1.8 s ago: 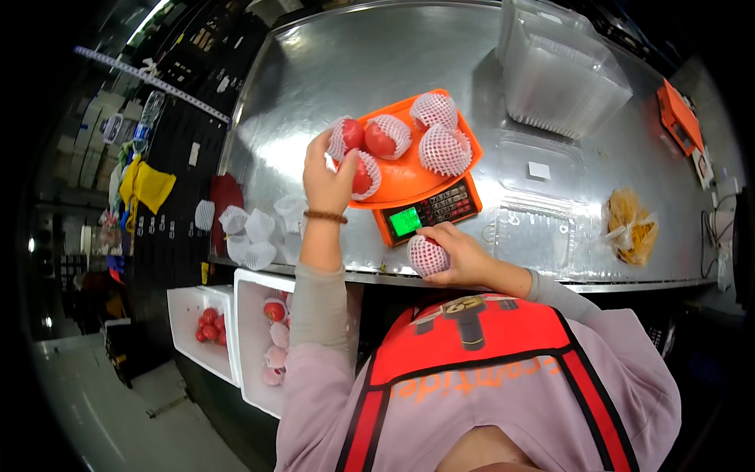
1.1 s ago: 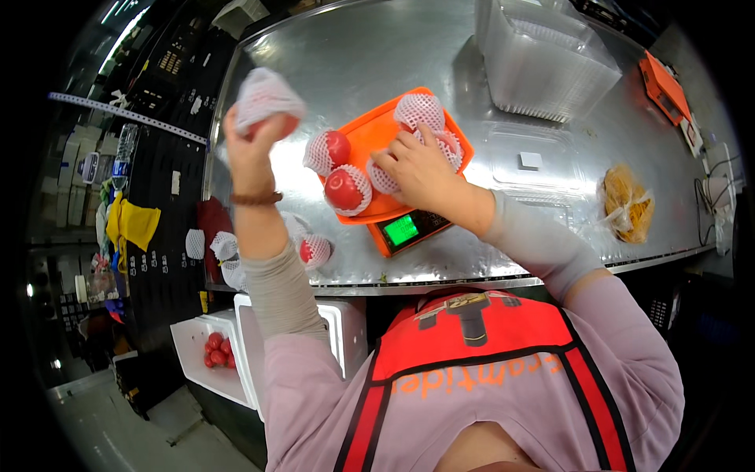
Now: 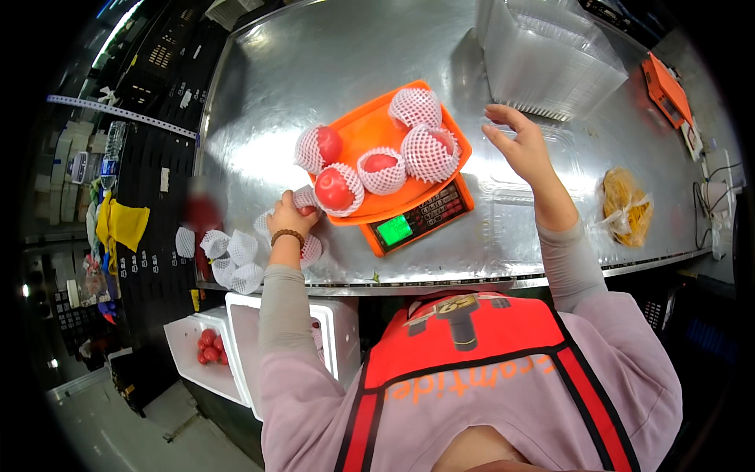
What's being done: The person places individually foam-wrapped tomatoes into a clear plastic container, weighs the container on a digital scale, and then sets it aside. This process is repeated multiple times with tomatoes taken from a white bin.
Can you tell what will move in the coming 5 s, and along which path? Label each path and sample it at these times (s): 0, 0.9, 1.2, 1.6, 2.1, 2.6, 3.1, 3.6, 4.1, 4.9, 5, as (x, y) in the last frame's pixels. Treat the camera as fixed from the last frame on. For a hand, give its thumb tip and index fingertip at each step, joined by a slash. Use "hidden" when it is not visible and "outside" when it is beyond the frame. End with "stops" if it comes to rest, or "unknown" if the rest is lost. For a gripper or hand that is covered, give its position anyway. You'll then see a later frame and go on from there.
foam-wrapped tomato: (319, 149) (358, 122) (496, 178) (560, 210) (553, 216) (533, 201) (532, 209) (532, 209) (532, 209) (532, 214) (531, 222)
foam-wrapped tomato: (415, 110) (415, 110) (415, 110) (415, 110) (415, 110) (415, 110) (415, 110) (418, 90) (564, 203) (572, 207) (572, 207)
foam-wrapped tomato: (431, 152) (431, 152) (431, 152) (431, 152) (431, 152) (431, 152) (431, 152) (434, 146) (517, 194) (510, 197) (508, 199)
left hand: (315, 213)/(290, 193) (363, 144)/(332, 89) (493, 198)/(463, 129) (551, 226)/(530, 177) (546, 232)/(545, 194) (529, 224)/(543, 210) (493, 197)/(491, 176) (447, 165)/(415, 134) (514, 211)/(511, 173) (510, 214)/(509, 177) (508, 218)/(510, 181)
right hand: (485, 128)/(489, 109) (390, 117)/(379, 110) (509, 158)/(514, 148) (568, 218)/(578, 214) (553, 242)/(558, 237) (572, 219)/(577, 209) (534, 158)/(534, 137) (411, 107)/(417, 73) (558, 218)/(563, 187) (527, 233)/(532, 195) (530, 241)/(531, 203)

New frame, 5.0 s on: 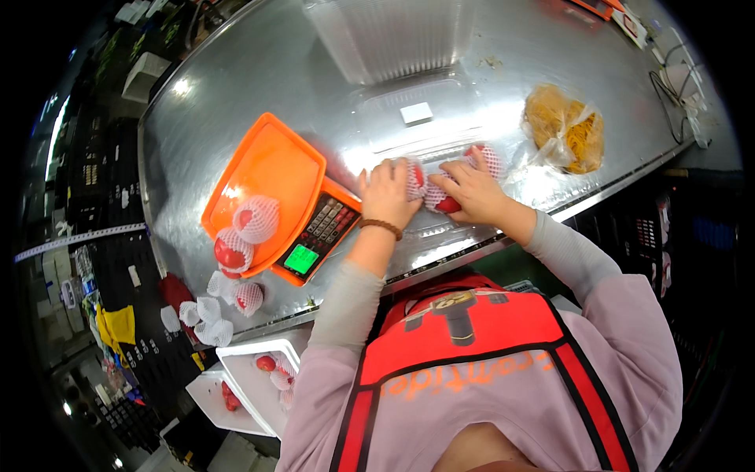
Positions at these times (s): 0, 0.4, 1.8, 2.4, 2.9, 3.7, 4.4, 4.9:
foam-wrapped tomato: (232, 251) (232, 251) (408, 203) (418, 196) (403, 201) (416, 225) (420, 221) (425, 220)
foam-wrapped tomato: (256, 218) (256, 218) (480, 197) (491, 201) stops
left hand: (418, 198)/(402, 160) (366, 213)/(317, 180) (379, 200)/(403, 179) (418, 216)/(390, 169) (418, 219)/(385, 179) (421, 236)/(404, 199) (426, 234)/(419, 205) (427, 236)/(428, 216)
right hand: (453, 213)/(435, 174) (432, 204)/(418, 160) (474, 217)/(477, 182) (432, 221)/(440, 176) (431, 176)/(427, 166) (427, 239)/(427, 230) (433, 198)/(434, 163) (406, 189)/(423, 159)

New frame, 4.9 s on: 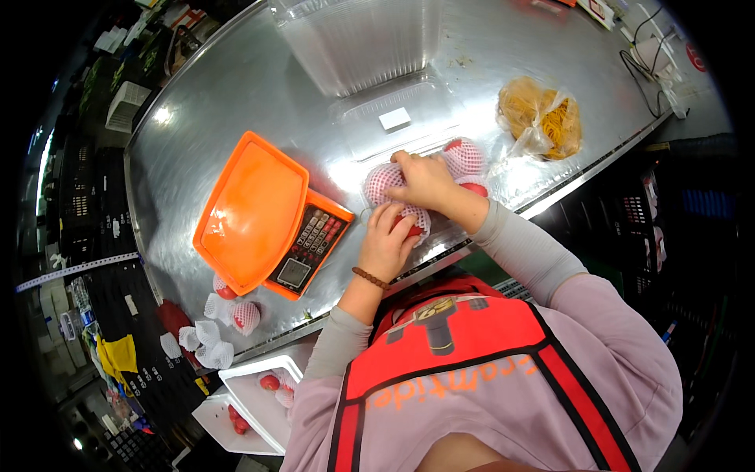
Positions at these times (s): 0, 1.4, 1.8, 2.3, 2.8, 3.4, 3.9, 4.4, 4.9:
clear plastic clamshell container: (412, 163) (412, 163) (412, 163) (436, 206) (438, 203) (429, 195) (248, 211) stops
foam-wrapped tomato: hidden (431, 187) (431, 187) (436, 211) (439, 203) (430, 200) (242, 216) stops
foam-wrapped tomato: (410, 223) (409, 219) (409, 219) (401, 236) (405, 232) (385, 226) (233, 267) stops
foam-wrapped tomato: (462, 158) (462, 158) (462, 158) (472, 178) (469, 176) (465, 168) (256, 169) stops
foam-wrapped tomato: (385, 184) (393, 174) (393, 174) (393, 195) (394, 195) (374, 201) (210, 235) stops
foam-wrapped tomato: (472, 191) (464, 200) (470, 197) (474, 219) (476, 214) (477, 195) (277, 197) stops
yellow rubber band: hidden hidden hidden hidden hidden hidden hidden (371, 216) (376, 276)
left hand: (414, 239)/(413, 219) (417, 199)/(408, 168) (419, 196)/(403, 165) (361, 230)/(368, 224) (386, 248)/(382, 243) (363, 234)/(371, 241) (233, 277)/(243, 274) (289, 277)/(295, 284) (356, 269)/(361, 264)
right hand: (388, 195)/(401, 163) (468, 217)/(463, 184) (471, 100)/(463, 114) (501, 189)/(494, 179) (511, 212)/(505, 216) (515, 176)/(511, 186) (315, 164)/(319, 173) (376, 209)/(379, 204) (384, 266)/(386, 259)

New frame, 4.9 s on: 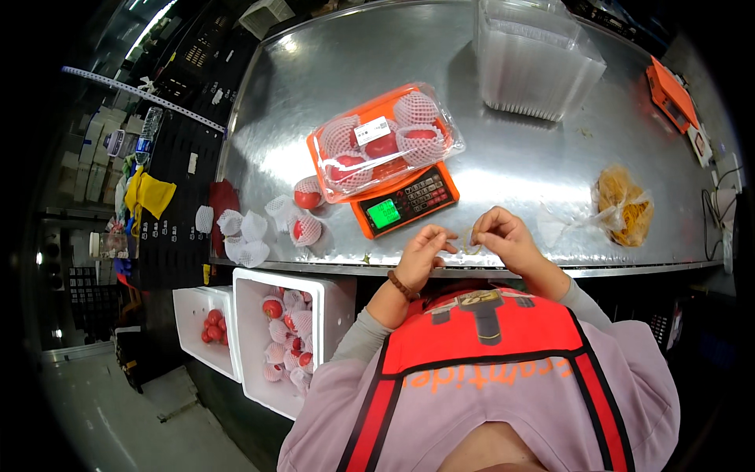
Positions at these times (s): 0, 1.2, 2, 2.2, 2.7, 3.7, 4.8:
clear plastic clamshell container: (385, 143) (384, 137) (379, 143) (370, 131) (470, 150) (671, 371) hidden
foam-wrapped tomato: (379, 144) (382, 141) (369, 143) (359, 136) (471, 156) (675, 371) hidden
foam-wrapped tomato: (348, 171) (354, 169) (339, 180) (340, 179) (482, 207) (680, 381) hidden
foam-wrapped tomato: (415, 112) (417, 111) (397, 96) (378, 87) (470, 97) (665, 372) hidden
foam-wrapped tomato: (341, 138) (341, 135) (326, 140) (321, 142) (428, 171) (683, 354) hidden
foam-wrapped tomato: (420, 144) (425, 142) (404, 135) (402, 135) (507, 154) (667, 395) hidden
yellow rubber band: (461, 247) hidden hidden (371, 94) (467, 138) hidden hidden
left hand: (445, 235)/(449, 235) (365, 152)/(335, 134) (400, 55)/(406, 55) (349, 61)/(357, 65) (396, 95)/(450, 123) (647, 276)/(650, 260) (471, 190)/(471, 181)
right hand: (478, 238)/(482, 233) (437, 125)/(450, 125) (413, 125)/(429, 99) (413, 127)/(425, 96) (526, 128)/(538, 106) (667, 395)/(668, 386) (624, 205)/(627, 195)

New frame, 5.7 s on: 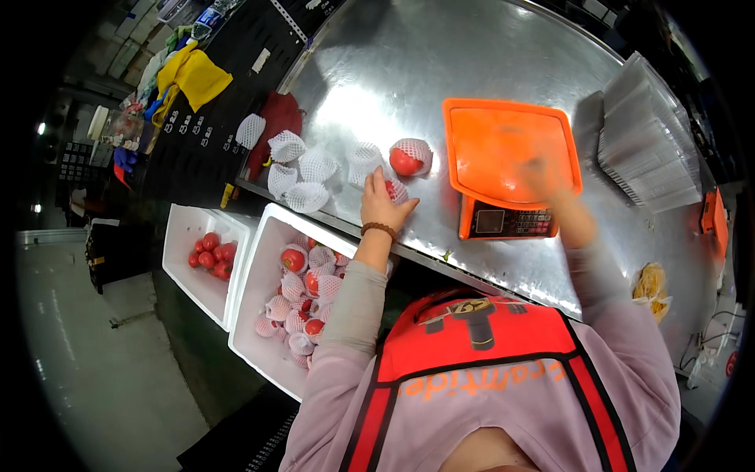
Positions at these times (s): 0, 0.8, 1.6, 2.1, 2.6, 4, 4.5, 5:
foam-wrapped tomato: (410, 157) (525, 136) (531, 153) (501, 158) (519, 173) (558, 142) stops
foam-wrapped tomato: (394, 192) (480, 145) (494, 136) (494, 136) (494, 136) (496, 132) (500, 109) (485, 113)
left hand: (407, 201)/(375, 169) (491, 165)/(464, 118) (545, 178)/(513, 126) (518, 171)/(483, 146) (509, 212)/(484, 175) (284, 335)/(280, 335) (278, 320)/(274, 321) (287, 318)/(265, 322)
right hand: (514, 149)/(514, 128) (530, 155)/(516, 119) (561, 145)/(564, 141) (529, 203)/(528, 195) (515, 187)/(514, 151) (497, 138)/(497, 112) (494, 109)/(499, 92) (365, 225)/(355, 211)

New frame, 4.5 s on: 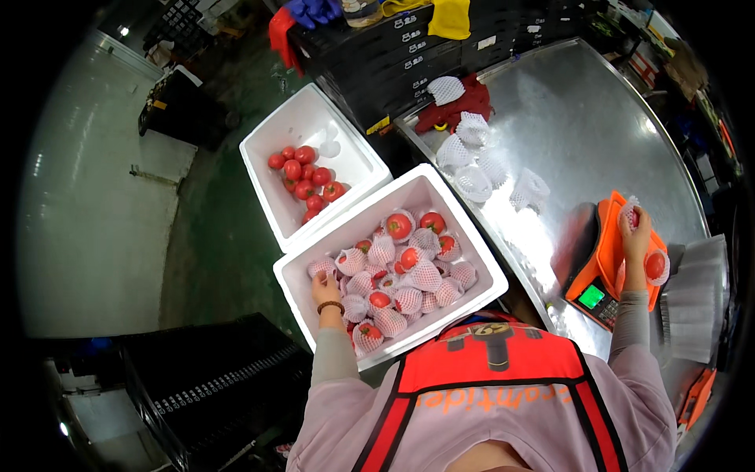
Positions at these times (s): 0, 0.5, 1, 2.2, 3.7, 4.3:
foam-wrapped tomato: (321, 269) (321, 271) (321, 271) (565, 276) (646, 241) (645, 243)
left hand: (330, 275)/(324, 273) (342, 277)/(316, 269) (335, 273)/(308, 272) (561, 283)/(555, 250) (341, 299)/(323, 297) (378, 340)/(355, 329)
right hand: (627, 215)/(636, 205) (518, 244)/(518, 227) (456, 283)/(453, 273) (589, 275)/(588, 273) (647, 250)/(665, 235) (525, 297)/(523, 278)

